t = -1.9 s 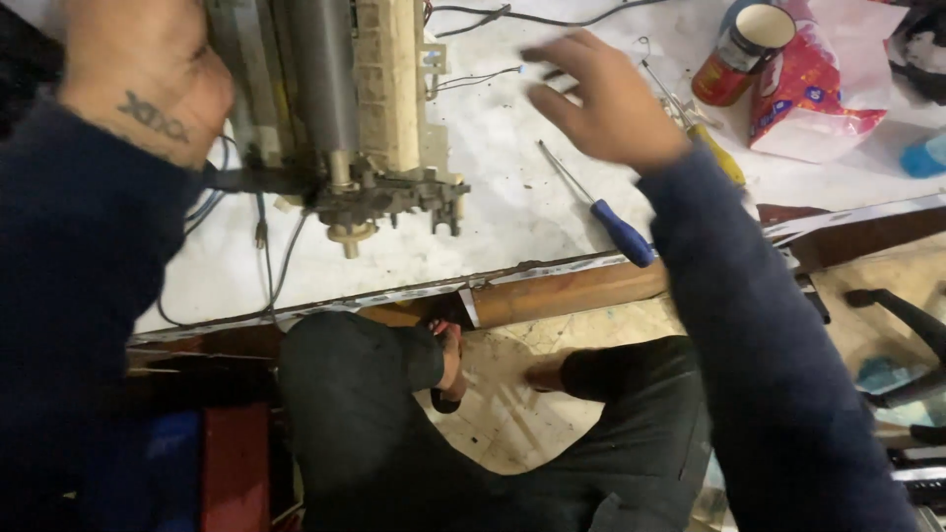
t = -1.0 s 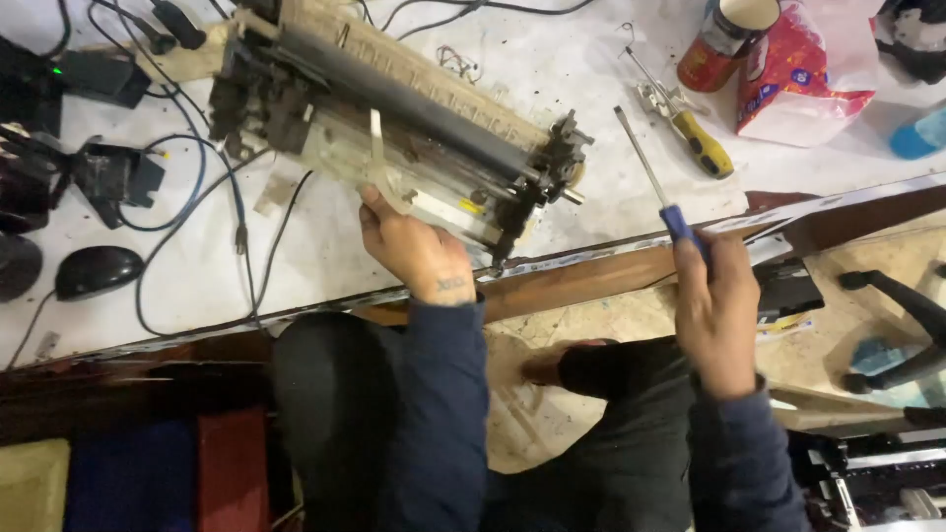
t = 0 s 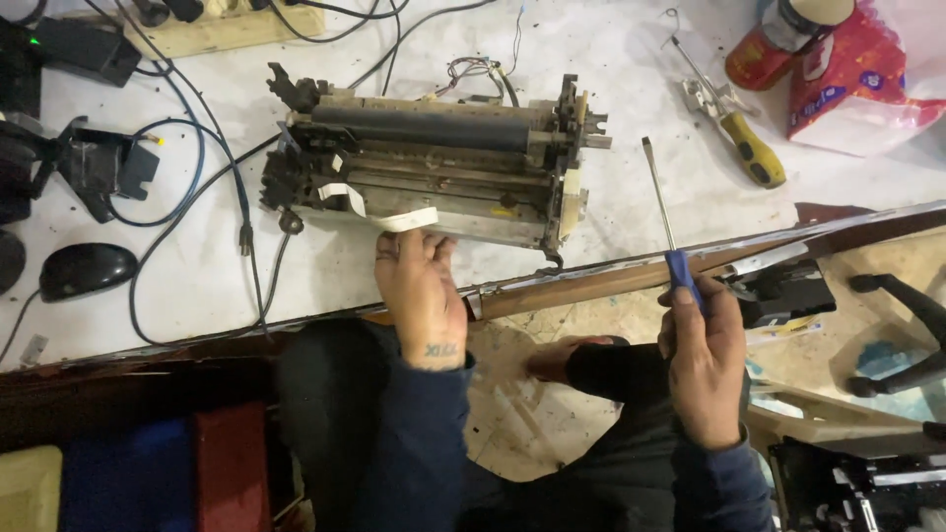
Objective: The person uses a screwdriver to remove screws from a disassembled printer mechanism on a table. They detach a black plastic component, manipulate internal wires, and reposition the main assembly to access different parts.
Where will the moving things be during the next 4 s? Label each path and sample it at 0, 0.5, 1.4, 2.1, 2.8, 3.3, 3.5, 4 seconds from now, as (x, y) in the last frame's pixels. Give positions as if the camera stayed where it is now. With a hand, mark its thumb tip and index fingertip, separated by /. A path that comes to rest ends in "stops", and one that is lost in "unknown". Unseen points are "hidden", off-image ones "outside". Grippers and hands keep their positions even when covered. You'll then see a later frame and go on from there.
printer roller mechanism: (429, 163) (425, 162) (431, 168) (473, 144) (485, 135) (476, 129) (468, 132) (466, 135)
blue-handled screwdriver: (674, 254) (677, 256) (666, 269) (654, 328) (665, 291) (647, 144) stops
yellow-handled screwdriver: (730, 123) (730, 123) (730, 123) (730, 123) (730, 123) (730, 123) (733, 120) (652, 291)
left hand: (419, 232)/(408, 229) (410, 229)/(413, 231) (422, 225)/(435, 243) (502, 184)/(517, 192) (595, 183)/(593, 164) (580, 173)/(581, 159) (573, 176)/(576, 162) (570, 177)/(574, 163)
right hand: (686, 295)/(681, 282) (685, 295)/(686, 281) (686, 311)/(668, 306) (662, 369)/(664, 328) (685, 323)/(689, 293) (670, 156)/(692, 145) (726, 146)/(759, 121) (674, 312)/(662, 280)

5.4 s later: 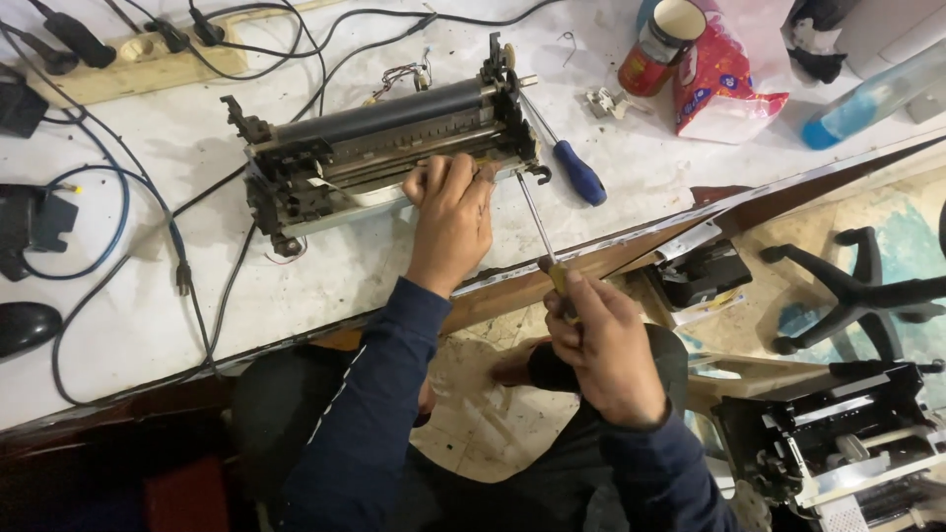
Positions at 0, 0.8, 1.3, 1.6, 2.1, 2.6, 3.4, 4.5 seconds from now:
yellow-handled screwdriver: (556, 269) (555, 271) (548, 273) (583, 255) (554, 274) (558, 272) (558, 257) (559, 263)
left hand: (487, 184)/(492, 178) (486, 189)/(486, 184) (497, 194)/(491, 180) (484, 170)/(501, 161) (504, 179)/(501, 168) (504, 181)/(493, 170) (506, 173)/(486, 174) (517, 186)/(492, 178)
right hand: (566, 274)/(550, 293) (553, 273)/(544, 252) (535, 287)/(546, 254) (568, 294)/(577, 237) (564, 290)/(555, 264) (572, 287)/(560, 262) (570, 267)/(557, 250) (558, 280)/(573, 272)

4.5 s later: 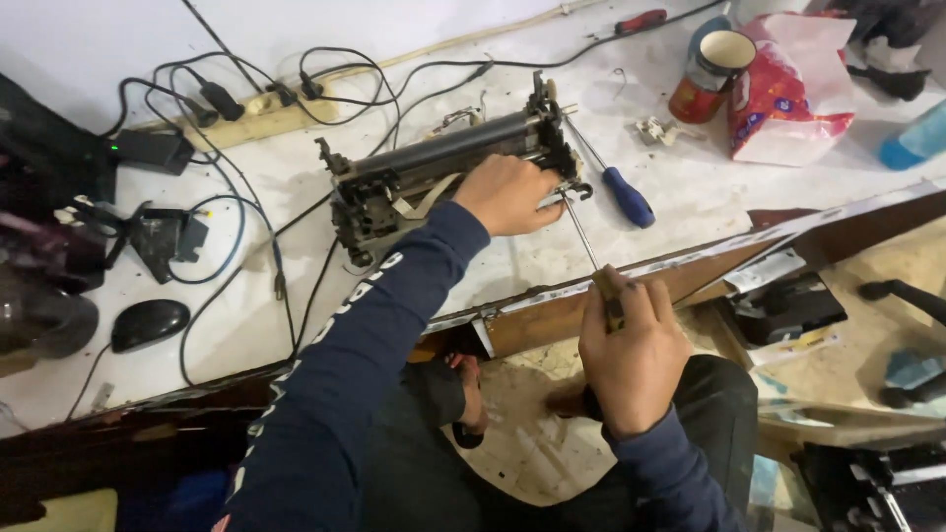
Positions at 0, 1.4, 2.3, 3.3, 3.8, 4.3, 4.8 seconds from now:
left hand: (562, 205)/(539, 199) (566, 197)/(538, 193) (541, 190)/(558, 185) (530, 201)/(559, 190) stops

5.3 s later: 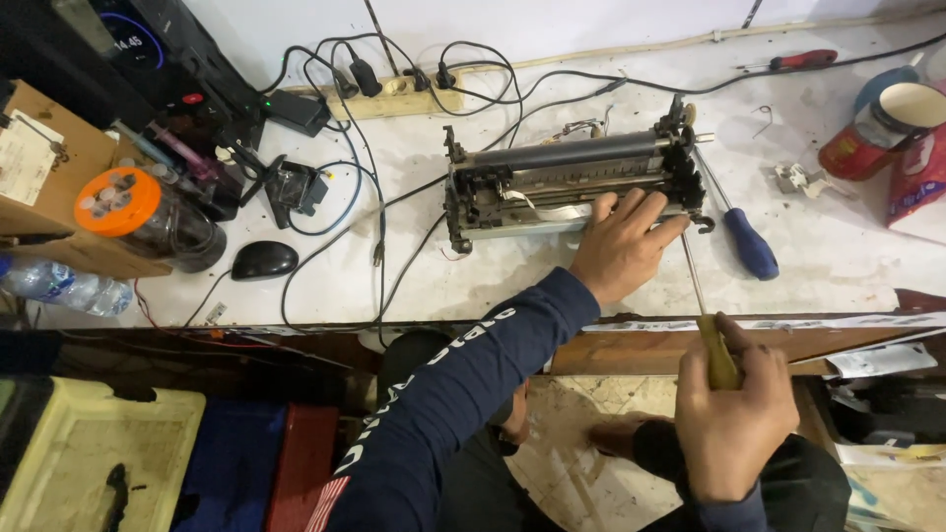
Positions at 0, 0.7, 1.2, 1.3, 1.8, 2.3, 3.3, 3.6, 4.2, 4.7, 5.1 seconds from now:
yellow-handled screwdriver: (705, 319) (705, 319) (705, 319) (703, 318) (701, 318) (704, 317) (755, 415) (751, 406) (782, 460) (833, 472) (854, 323)
left hand: (649, 224)/(679, 222) (643, 226)/(676, 224) (645, 226)/(681, 222) (641, 228)/(687, 219) (643, 227)/(685, 220) (644, 225)/(694, 210) (484, 150)/(482, 157) (322, 157)/(305, 173) (942, 85)/(944, 79) unknown
right hand: (713, 343)/(722, 326) (694, 340)/(724, 323) (698, 342)/(729, 325) (711, 332)/(727, 325) (718, 345)/(722, 325) (702, 352)/(717, 322) (737, 448)/(762, 443) (743, 441)/(765, 426) (799, 501)/(806, 493) (871, 517)/(878, 487) (855, 351)/(897, 324)

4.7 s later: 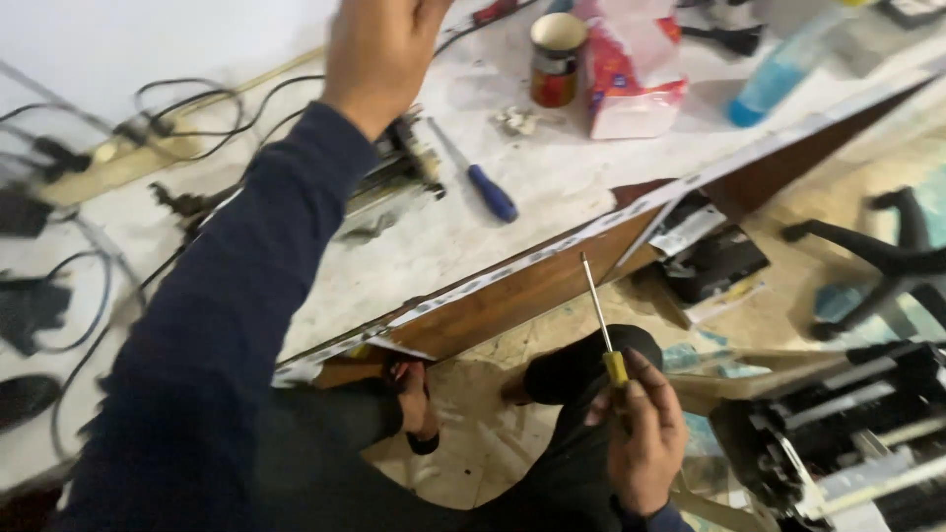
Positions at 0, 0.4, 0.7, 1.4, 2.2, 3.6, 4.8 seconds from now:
printer roller mechanism: (318, 199) (297, 201) (298, 197) (296, 198) (296, 201) (270, 223) (244, 220)
yellow-handled screwdriver: (612, 356) (576, 229) (543, 156) (561, 148) stops
right hand: (625, 387)/(630, 357) (562, 259)/(579, 225) (531, 191)/(537, 165) (419, 199)/(430, 180) (416, 205)/(424, 166) (447, 264)/(449, 264) (369, 248)/(375, 263)

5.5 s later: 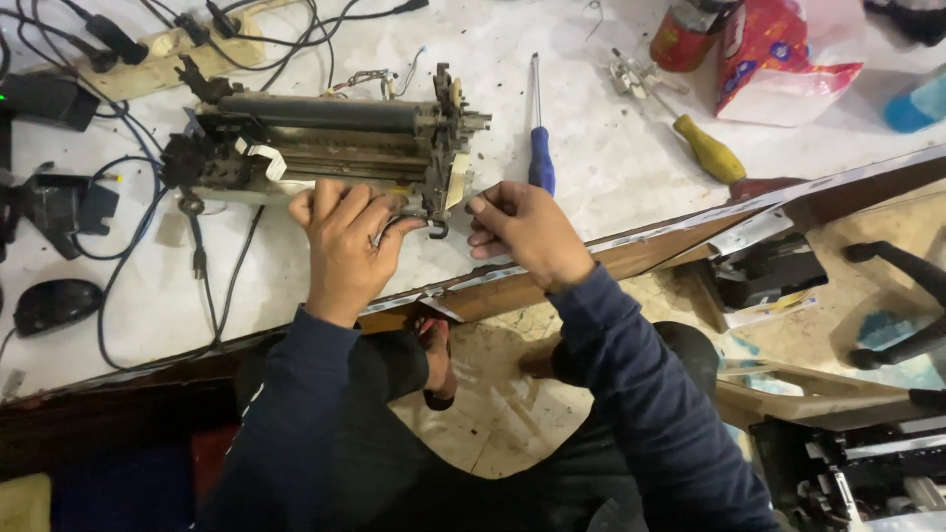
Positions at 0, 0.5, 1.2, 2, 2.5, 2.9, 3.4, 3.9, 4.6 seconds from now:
printer roller mechanism: (318, 148) (313, 149) (313, 154) (323, 149) (305, 99) (309, 87) (312, 77) stops
left hand: (421, 216)/(394, 215) (426, 225)/(405, 208) (352, 218)/(323, 190) (344, 197)/(339, 192) (300, 107)/(314, 94) (298, 82)/(315, 83) (319, 78)/(313, 78) (331, 82)/(307, 93) (319, 61)/(321, 63)
right hand: (471, 204)/(472, 213) (675, 77)/(681, 91) (638, 134)/(644, 130) (514, 250)/(521, 232) (516, 245)/(522, 229) (448, 160)/(459, 167) (421, 106)/(426, 147) (426, 100)/(437, 136) (423, 82)/(433, 122)

